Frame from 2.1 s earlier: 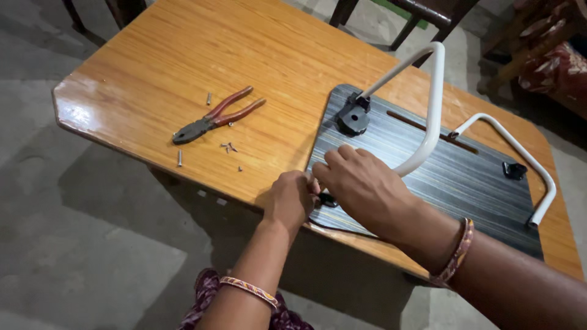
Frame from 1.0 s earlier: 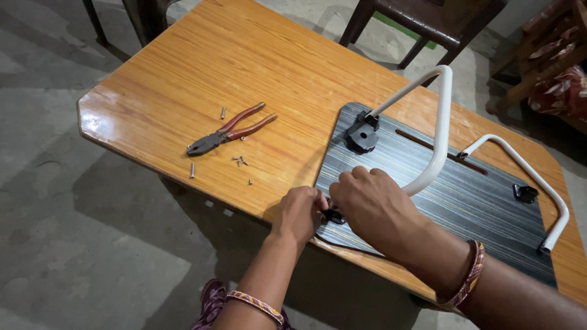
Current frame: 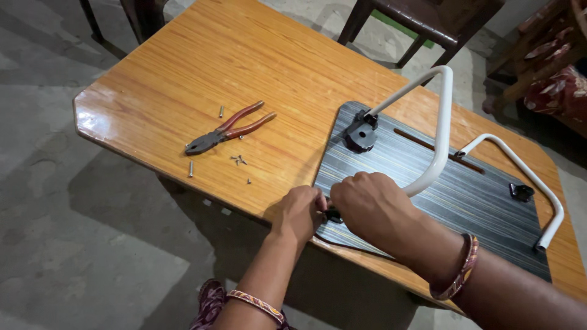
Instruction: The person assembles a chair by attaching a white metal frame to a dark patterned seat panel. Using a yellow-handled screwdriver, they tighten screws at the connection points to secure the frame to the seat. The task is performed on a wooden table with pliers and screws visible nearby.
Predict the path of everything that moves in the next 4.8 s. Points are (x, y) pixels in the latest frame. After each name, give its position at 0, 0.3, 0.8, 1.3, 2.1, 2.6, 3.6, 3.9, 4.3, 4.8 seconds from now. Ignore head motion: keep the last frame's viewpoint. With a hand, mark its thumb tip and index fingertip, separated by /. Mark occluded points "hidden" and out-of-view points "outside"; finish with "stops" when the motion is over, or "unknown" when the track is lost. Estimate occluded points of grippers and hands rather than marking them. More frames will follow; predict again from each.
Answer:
right hand: (346, 197)/(349, 203) (349, 198)/(342, 199) (345, 203)/(348, 202) (337, 200)/(334, 198) (337, 196)/(336, 198) (349, 202)/(341, 199) (344, 201)/(340, 201) (350, 199)/(349, 196) (346, 202)/(345, 203) (347, 201)/(339, 203)

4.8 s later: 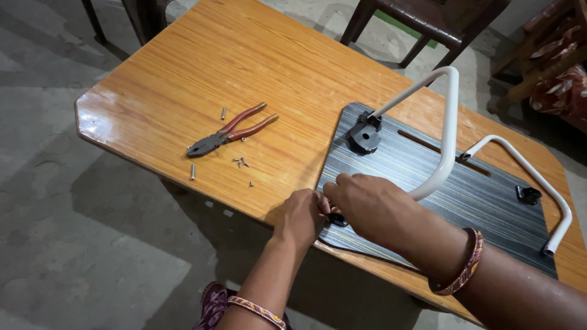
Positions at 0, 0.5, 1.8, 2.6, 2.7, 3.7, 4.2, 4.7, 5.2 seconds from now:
left hand: (316, 208)/(325, 214) (317, 211)/(324, 215) (318, 210)/(324, 212) (318, 210)/(324, 212) (314, 205)/(323, 212) (313, 201)/(325, 202) (314, 196)/(326, 211) (319, 211)/(323, 218) (318, 212)/(323, 217)

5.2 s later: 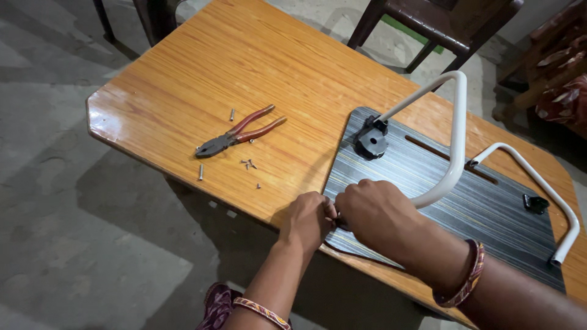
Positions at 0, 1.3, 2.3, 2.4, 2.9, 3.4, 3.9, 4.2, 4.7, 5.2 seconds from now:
left hand: (326, 215)/(331, 220) (325, 202)/(333, 217) (325, 199)/(335, 217) (330, 219)/(333, 219) (325, 205)/(333, 219) (330, 217)/(334, 218) (332, 219)/(332, 221) (332, 211)/(333, 215) (330, 218)/(331, 220) (329, 219)/(331, 218)
right hand: (355, 213)/(356, 216) (357, 204)/(358, 208) (355, 208)/(348, 208) (356, 208)/(342, 207) (357, 210)/(364, 215) (356, 207)/(350, 208) (346, 212)/(338, 206) (345, 214)/(344, 214) (356, 207)/(345, 207) (359, 210)/(355, 210)

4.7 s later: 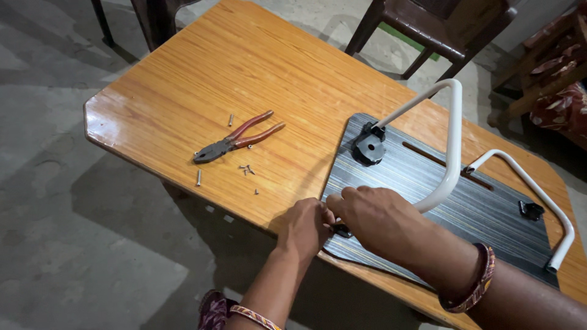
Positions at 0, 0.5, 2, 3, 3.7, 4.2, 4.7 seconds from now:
right hand: (352, 212)/(341, 212) (355, 214)/(350, 214) (352, 212)/(343, 211) (350, 217)/(353, 212) (358, 221)/(361, 217) (350, 213)/(342, 215) (357, 216)/(355, 212)

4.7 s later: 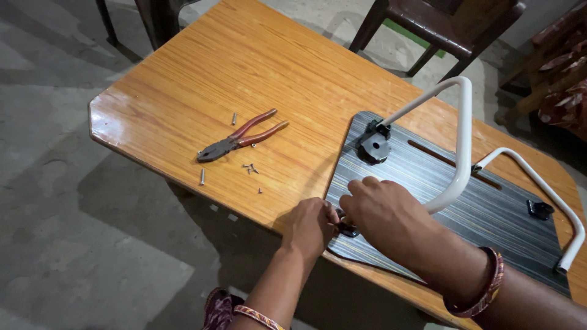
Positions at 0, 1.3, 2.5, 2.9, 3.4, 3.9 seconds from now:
left hand: (332, 226)/(332, 227) (323, 217)/(333, 227) (323, 216)/(333, 222) (332, 225)/(332, 224) (330, 224)/(332, 223) (323, 223)/(331, 223)
right hand: (363, 215)/(360, 211) (360, 215)/(357, 214) (362, 216)/(366, 224) (347, 214)/(337, 216) (357, 215)/(353, 217) (368, 208)/(358, 206)

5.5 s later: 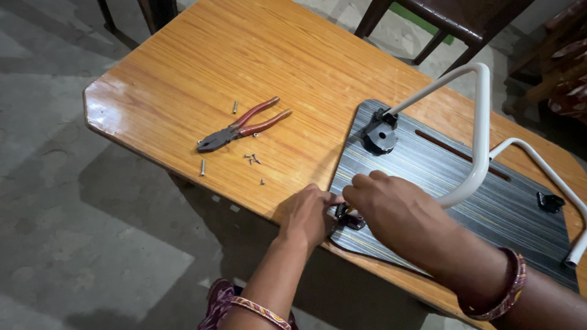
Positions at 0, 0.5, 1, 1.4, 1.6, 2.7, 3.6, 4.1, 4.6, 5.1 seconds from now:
left hand: (323, 214)/(340, 202) (331, 216)/(339, 205) (327, 212)/(339, 205) (326, 205)/(335, 201) (334, 219)/(334, 206) (324, 207)/(337, 202) (329, 206)/(338, 211) (330, 209)/(334, 201) stops
right hand: (370, 206)/(357, 206) (362, 206)/(359, 205) (364, 204)/(361, 204) (364, 204)/(353, 196) (361, 207)/(340, 200) (362, 201)/(341, 198) (357, 206)/(353, 201) (363, 200)/(335, 194) (362, 205)/(350, 199) (365, 199)/(356, 203)

